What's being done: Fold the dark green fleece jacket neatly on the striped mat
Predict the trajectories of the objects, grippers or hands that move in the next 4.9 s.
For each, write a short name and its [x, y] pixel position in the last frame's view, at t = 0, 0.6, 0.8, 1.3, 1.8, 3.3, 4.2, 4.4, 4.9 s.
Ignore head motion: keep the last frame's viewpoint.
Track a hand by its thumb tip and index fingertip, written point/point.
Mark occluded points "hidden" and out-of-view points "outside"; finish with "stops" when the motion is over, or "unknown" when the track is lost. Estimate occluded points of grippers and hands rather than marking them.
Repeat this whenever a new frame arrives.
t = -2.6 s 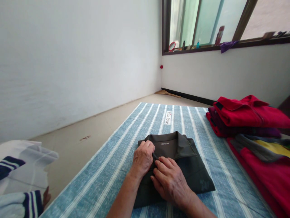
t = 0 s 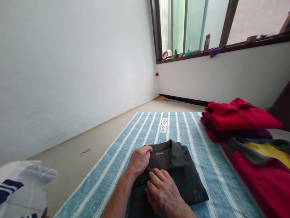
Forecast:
left hand: [148, 152]/[153, 153] [139, 147]/[139, 145] [136, 148]/[136, 148] [137, 149]/[138, 149] stops

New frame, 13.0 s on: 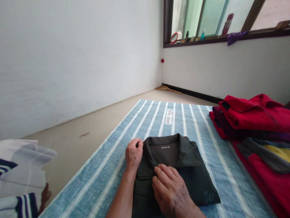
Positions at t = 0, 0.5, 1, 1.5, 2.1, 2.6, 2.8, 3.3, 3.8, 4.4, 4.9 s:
dark green fleece jacket: [174, 173] [174, 173] [174, 174] [171, 173] [167, 175] [169, 173] [169, 173] [168, 173] [168, 174] [170, 175] [168, 174]
left hand: [141, 141]/[142, 140] [140, 141]/[142, 140] [140, 141]/[142, 141] [139, 142]/[143, 142] [150, 169]/[147, 157] [150, 169]/[147, 157] [151, 169]/[147, 157] [151, 169]/[147, 157] [151, 169]/[147, 157] [165, 164]/[165, 159] [182, 158]/[178, 159]
right hand: [157, 184]/[152, 181] [157, 184]/[152, 181] [156, 183]/[152, 183] [155, 184]/[151, 181] [189, 175]/[186, 166] [187, 177]/[185, 167] [187, 178]/[185, 167] [186, 178]/[184, 166] stops

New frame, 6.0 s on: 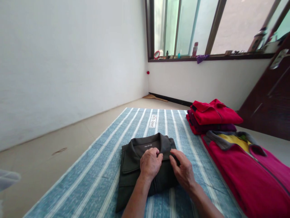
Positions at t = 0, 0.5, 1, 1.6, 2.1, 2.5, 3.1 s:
right hand: [172, 158]/[170, 152] [175, 146]/[173, 146] [174, 146]/[171, 147] [177, 143]/[175, 146] [174, 145]/[173, 148] [174, 146]/[171, 149] [175, 145]/[174, 148]

